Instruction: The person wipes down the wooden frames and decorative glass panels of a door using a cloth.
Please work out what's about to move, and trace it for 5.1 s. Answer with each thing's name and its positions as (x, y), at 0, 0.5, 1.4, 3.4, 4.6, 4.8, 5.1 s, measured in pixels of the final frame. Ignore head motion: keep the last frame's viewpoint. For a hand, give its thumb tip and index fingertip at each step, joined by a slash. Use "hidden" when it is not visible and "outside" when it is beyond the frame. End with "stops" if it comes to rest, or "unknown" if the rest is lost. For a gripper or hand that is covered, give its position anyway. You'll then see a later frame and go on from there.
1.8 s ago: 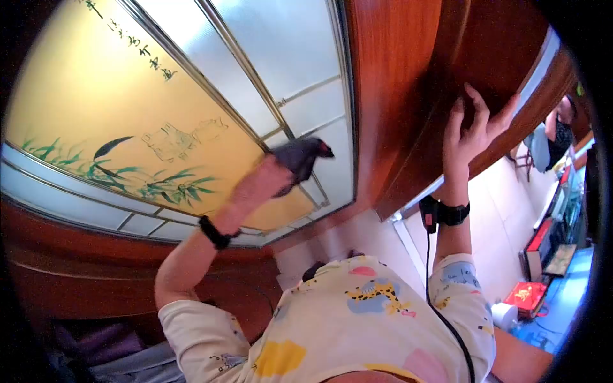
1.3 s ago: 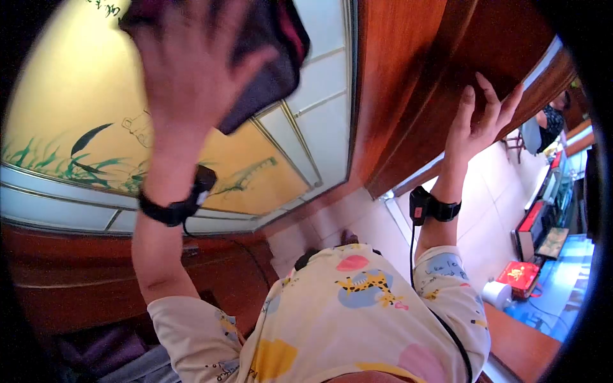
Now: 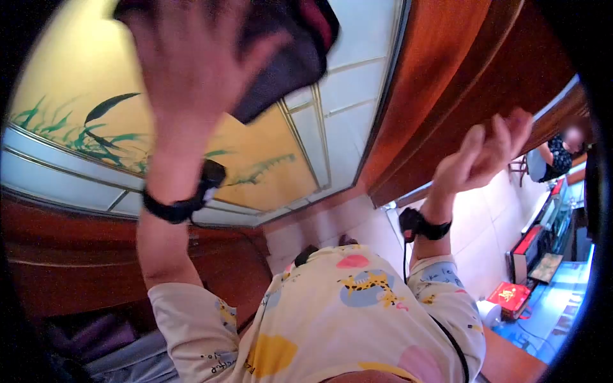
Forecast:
dark gray and pink cleaning cloth: (254, 48) (323, 112) outside hidden hidden hidden (376, 67)
left hand: (286, 56)/outside (312, 150)/(326, 117) (213, 230)/(197, 215) (155, 293)/(143, 286) unknown
right hand: (466, 129)/(476, 116) (319, 154)/(326, 134) (207, 105)/(223, 62) unknown

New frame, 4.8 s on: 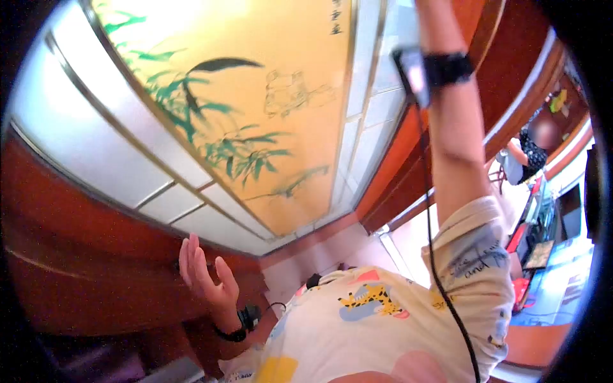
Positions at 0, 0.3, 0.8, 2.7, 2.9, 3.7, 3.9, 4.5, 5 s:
dark gray and pink cleaning cloth: hidden (390, 93) hidden hidden hidden (243, 147) outside outside (333, 123)
left hand: (218, 263)/(198, 246) (232, 250)/(216, 233) (234, 244)/(219, 226) (179, 293)/(157, 283) (180, 292)/(160, 281) (239, 265)/(222, 250) (259, 250)/(245, 234) (287, 228)/(274, 209) (294, 228)/(287, 208)

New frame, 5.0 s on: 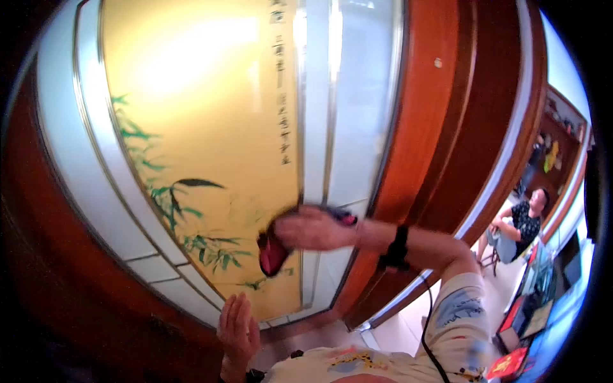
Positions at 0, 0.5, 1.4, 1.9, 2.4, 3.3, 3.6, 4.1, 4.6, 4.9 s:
dark gray and pink cleaning cloth: (297, 235) (246, 261) (184, 290) (178, 270) (182, 298) (293, 298) (238, 308) (337, 256) (372, 217) (401, 188)
left hand: (251, 315)/(246, 298) (222, 343)/(211, 328) (163, 350)/(153, 337) (173, 364)/(162, 351) (181, 374)/(171, 363) (179, 365)/(175, 352) (177, 367)/(173, 353) (214, 351)/(212, 339) (254, 330)/(255, 316) (290, 318)/(296, 304)
right hand: (297, 222)/(277, 212) outside (187, 280)/(172, 278) (185, 284)/(169, 281) (171, 290)/(164, 287) (275, 291)/(294, 289) (256, 304)/(259, 298) (332, 255)/(348, 252) (349, 222)/(370, 212) (394, 173)/(413, 164)

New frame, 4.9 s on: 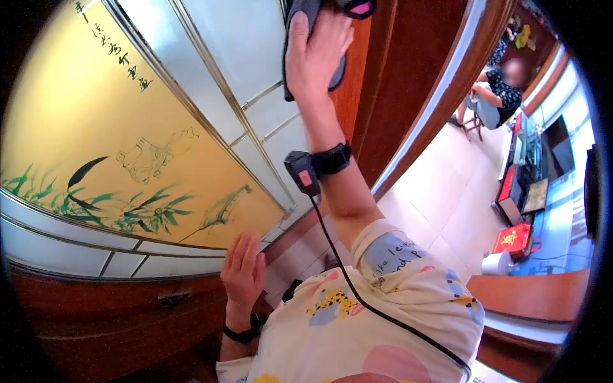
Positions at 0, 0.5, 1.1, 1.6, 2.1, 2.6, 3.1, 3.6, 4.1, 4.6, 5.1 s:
dark gray and pink cleaning cloth: (318, 38) (345, 119) outside (335, 33) hidden hidden hidden outside (350, 106) outside (325, 131)
left hand: (260, 254)/(257, 237) (414, 295)/(442, 267) (450, 331)/(465, 319) (428, 275)/(429, 267) (201, 248)/(194, 239) (201, 256)/(199, 245) (215, 256)/(210, 242) (221, 261)/(220, 248) (223, 261)/(224, 250) (223, 250)/(227, 240) (216, 261)/(217, 254)
right hand: (298, 22)/(323, 4) (331, 119)/(337, 111) outside (307, 40)/(319, 21) unknown

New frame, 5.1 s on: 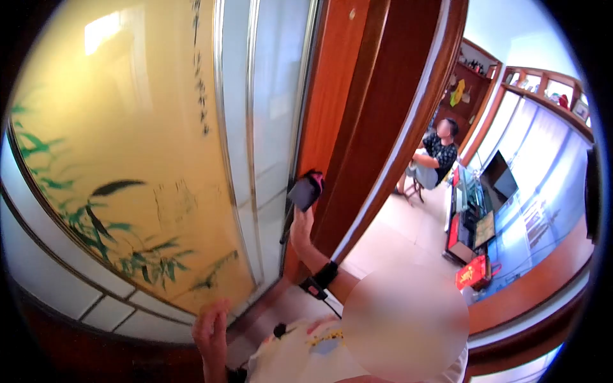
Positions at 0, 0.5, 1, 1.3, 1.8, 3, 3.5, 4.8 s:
dark gray and pink cleaning cloth: (305, 195) (407, 43) (379, 76) outside outside (440, 38) (387, 165) (312, 214)
left hand: (218, 308)/(221, 300) (218, 310)/(218, 299) (234, 296)/(233, 286) (246, 282)/(245, 273) (253, 269)/(249, 259) (257, 268)/(257, 256) (244, 285)/(246, 273) (248, 293)/(249, 281)
right hand: (307, 190)/(306, 184) (382, 62)/(387, 40) (385, 76)/(378, 53) outside outside (432, 3)/outside (359, 178)/(366, 168) (319, 220)/(315, 211)

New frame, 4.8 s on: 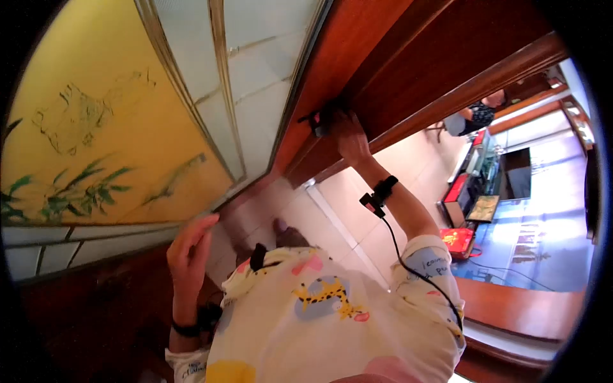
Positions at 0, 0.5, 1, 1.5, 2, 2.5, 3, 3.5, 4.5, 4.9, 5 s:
dark gray and pink cleaning cloth: (326, 119) (230, 188) (189, 217) (181, 260) (190, 281) (375, 75) (319, 29) (304, 10) outside (278, 125) (297, 143)
left hand: (210, 222)/(214, 207) (233, 196)/(232, 185) (195, 227)/(179, 228) (173, 282)/(144, 265) (174, 284)/(159, 281) (166, 257)/(137, 236) (189, 281)/(166, 267) (187, 278)/(166, 260) (200, 264)/(180, 244) (219, 241)/(198, 222) (225, 237)/(203, 218)
right hand: (333, 129)/(331, 116) (254, 155)/(231, 173) (223, 213)/(211, 206) (206, 241)/(181, 215) (230, 274)/(203, 258) (421, 68)/(401, 0) (267, 59)/(302, 17) unknown

